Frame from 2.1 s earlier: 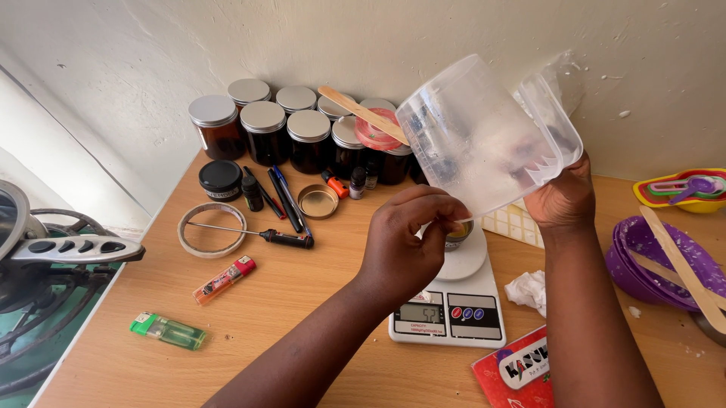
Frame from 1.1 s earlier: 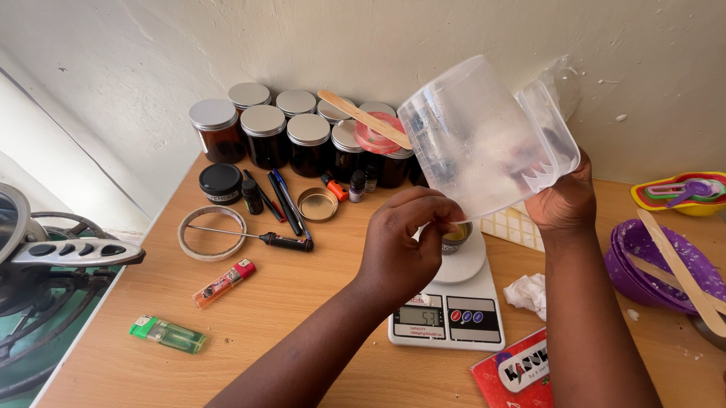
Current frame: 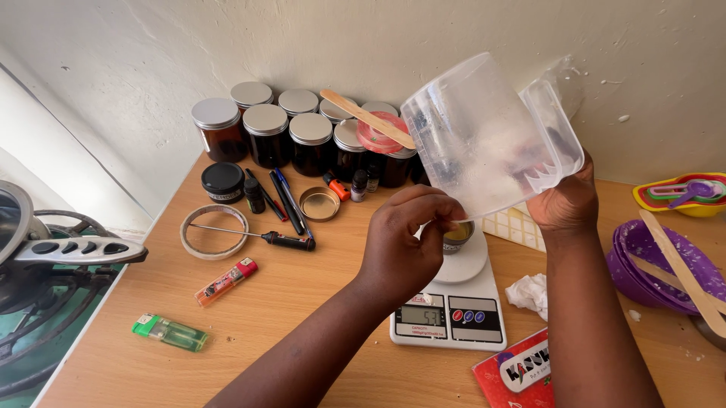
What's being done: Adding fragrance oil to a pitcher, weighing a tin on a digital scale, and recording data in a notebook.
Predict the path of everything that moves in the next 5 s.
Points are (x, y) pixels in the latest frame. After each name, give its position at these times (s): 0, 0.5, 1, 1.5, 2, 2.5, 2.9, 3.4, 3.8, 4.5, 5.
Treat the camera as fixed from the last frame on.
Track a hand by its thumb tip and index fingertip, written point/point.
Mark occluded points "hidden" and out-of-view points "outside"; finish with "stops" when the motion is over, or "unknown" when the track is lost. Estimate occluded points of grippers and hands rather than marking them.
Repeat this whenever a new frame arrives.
clear plastic measuring pitcher: (488, 136) (487, 136) (481, 134) (418, 154) (401, 172) (342, 167) (194, 157) (72, 152) (98, 164) (176, 200) (176, 202)
black-handled probe thermometer: (279, 239) (279, 239) (279, 239) (279, 239) (279, 239) (279, 239) (279, 239) (232, 234) (266, 251) (302, 249) (344, 226)
roll of tape: (214, 231) (214, 231) (214, 231) (214, 231) (214, 231) (214, 231) (214, 231) (214, 231) (242, 238) (268, 253) (268, 253)
left hand: (437, 220)/(461, 219) (438, 220)/(459, 220) (434, 224)/(457, 218) (426, 219)/(415, 210) (397, 203)/(374, 198) (315, 177)/(306, 175) (146, 150)/(133, 153) (15, 144)/(3, 149) (32, 152)/(27, 152) (128, 165)/(134, 165) outside
right hand: (547, 175)/(547, 131) (548, 177)/(546, 132) (553, 170)/(548, 134) (502, 144)/(491, 115) (501, 136)/(484, 105) (490, 139)/(470, 118) (333, 197)/(327, 192) (245, 248)/(228, 235) (266, 256)/(267, 254) (307, 261)/(299, 254) (325, 187)/(312, 193)

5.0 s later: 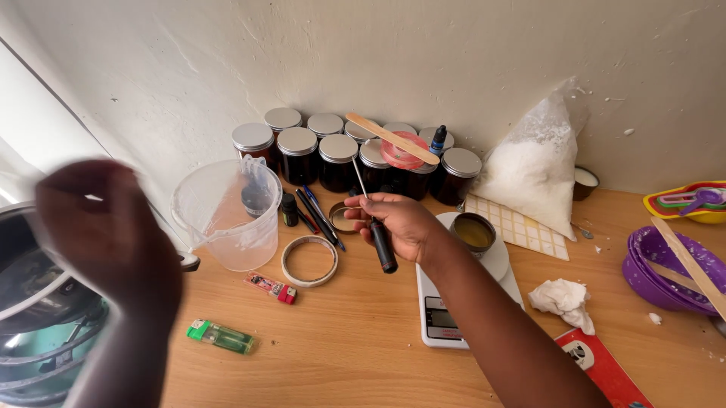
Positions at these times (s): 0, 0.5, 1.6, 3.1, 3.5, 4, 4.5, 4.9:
black-handled probe thermometer: (377, 235) hidden (317, 283) (318, 274) stops
roll of tape: (310, 261) (295, 269) (274, 279) (281, 284) stops
gold tin lid: (341, 216) (341, 216) (349, 244) (483, 196) (482, 222) (480, 228) stops
left hand: (116, 179)/(112, 174) (313, 286)/(308, 291) (341, 307)/(325, 262) (419, 239)/(417, 228) (425, 243)/(423, 235) stops
right hand: (361, 199)/(348, 204) (338, 250)/(331, 234) (345, 270)/(355, 239) (481, 210)/(480, 171) (471, 241)/(459, 202) (473, 249)/(453, 214) stops

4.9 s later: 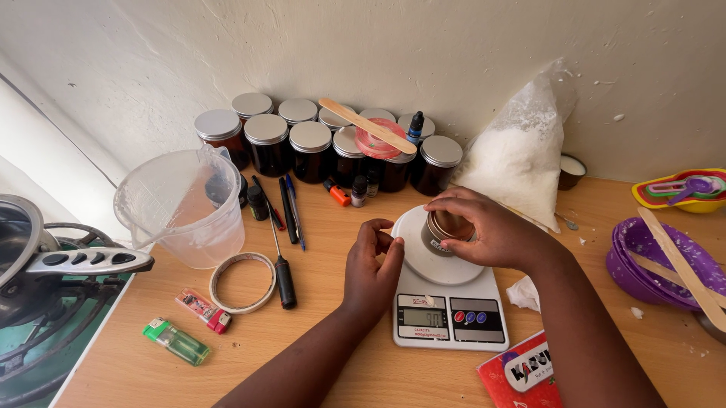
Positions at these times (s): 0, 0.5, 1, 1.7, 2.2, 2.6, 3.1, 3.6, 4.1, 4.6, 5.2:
left hand: (396, 240)/(391, 225) (395, 240)/(392, 227) (393, 238)/(390, 226) (392, 237)/(391, 230) (390, 237)/(391, 230) (392, 237)/(392, 231) (392, 237)/(393, 232) (393, 236)/(395, 232) (450, 322)/(455, 317) (451, 338)/(450, 326) (408, 270)/(417, 252)
right hand: (444, 247)/(427, 209) (445, 190)/(428, 185) (403, 206)/(406, 212) (401, 209)/(408, 202) (400, 211)/(409, 201) (399, 215)/(409, 203) (409, 216)/(410, 202) (411, 216)/(410, 199) (413, 220)/(411, 188) (414, 220)/(411, 192) (411, 222)/(411, 200)

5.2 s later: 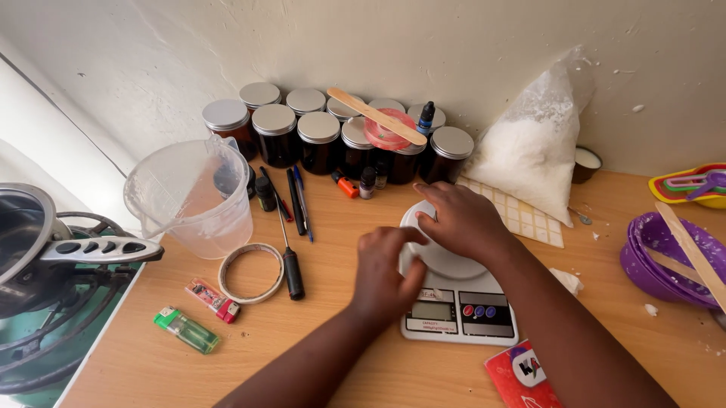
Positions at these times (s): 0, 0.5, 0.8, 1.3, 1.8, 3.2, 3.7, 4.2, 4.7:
gold tin lid: hidden hidden (454, 215) (454, 218) (452, 218) (337, 201) (329, 210) stops
small labelled metal tin: hidden (448, 232) (447, 228) (447, 229) (446, 229) (335, 214) (328, 220) (328, 217) (332, 220)
left hand: (416, 263)/(426, 245) (383, 231)/(387, 224) (381, 230)/(385, 224) (382, 231)/(383, 223) (372, 311)/(370, 300) (328, 269)/(329, 255) (328, 270)/(330, 261) (329, 270)/(330, 263) (305, 270)/(303, 233)
right hand: (420, 215)/(419, 193) (420, 214)/(419, 177) (446, 244)/(435, 199) (456, 253)/(434, 210) (461, 248)/(436, 217) (348, 236)/(332, 201) (341, 238)/(322, 208) (330, 244)/(318, 192) (370, 179)/(378, 161)

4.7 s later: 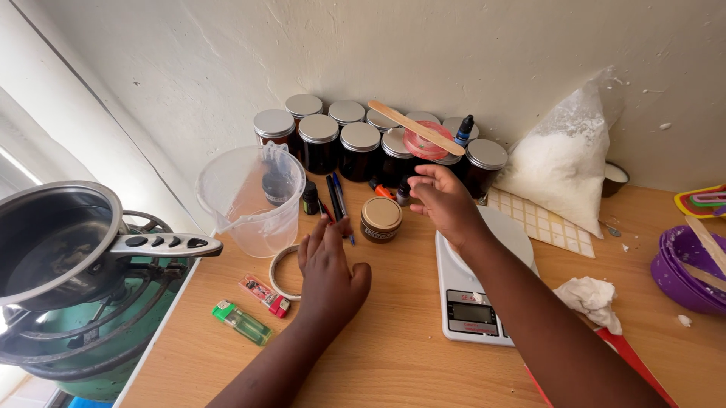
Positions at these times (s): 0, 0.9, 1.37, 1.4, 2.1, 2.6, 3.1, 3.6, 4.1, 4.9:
gold tin lid: (381, 212) (380, 212) (379, 210) (378, 210) (374, 206) (369, 202) stops
small labelled metal tin: (380, 223) (379, 223) (378, 221) (378, 221) (374, 217) (369, 213) (366, 208) stops
left hand: (354, 270)/(352, 234) (355, 211)/(351, 209) (358, 209)/(352, 207) (359, 208)/(353, 207) (349, 194)/(349, 204) (347, 190)/(346, 199) (350, 186)/(337, 189) (349, 186)/(341, 185) (345, 194)/(335, 185) (460, 240)/(450, 249)
right hand: (412, 186)/(417, 169) (419, 194)/(407, 203) (415, 196)/(404, 202) (414, 196)/(405, 202) (411, 198)/(400, 200) (404, 196)/(394, 194) (397, 197)/(397, 190) (399, 195)/(396, 185) (429, 176)/(413, 170) (526, 268)/(529, 250)

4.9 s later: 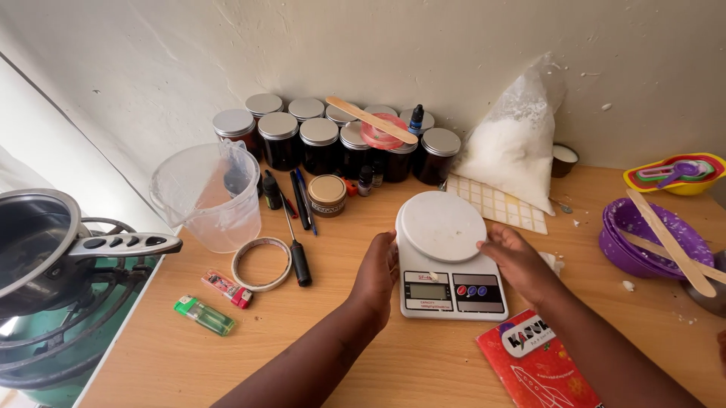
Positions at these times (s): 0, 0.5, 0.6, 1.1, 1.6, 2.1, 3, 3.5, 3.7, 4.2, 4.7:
white digital kitchen scale: (448, 257) (443, 248) stops
red exercise book: (534, 364) (534, 364) (534, 364) (534, 364) (555, 359) (514, 368) (452, 265) (414, 273) (388, 291) (376, 300) (387, 287)
left hand: (402, 217)/(403, 230) (393, 215)/(396, 217) (389, 213)/(392, 216) (386, 245)/(392, 241) (486, 344)/(481, 349) (436, 347)/(431, 338) (371, 282)/(394, 285) (325, 248)/(373, 274) (266, 216)/(311, 236) (291, 282)/(300, 263) (283, 229)/(310, 243)
right hand: (478, 245)/(482, 228) (470, 229)/(477, 218) (473, 227)/(478, 215) (501, 251)/(487, 237) (579, 332)/(599, 353) (550, 339)/(532, 344) (469, 216)/(468, 240) (445, 275)/(394, 257) (379, 359)/(352, 321) (398, 314)/(392, 297) (387, 396)/(381, 290)

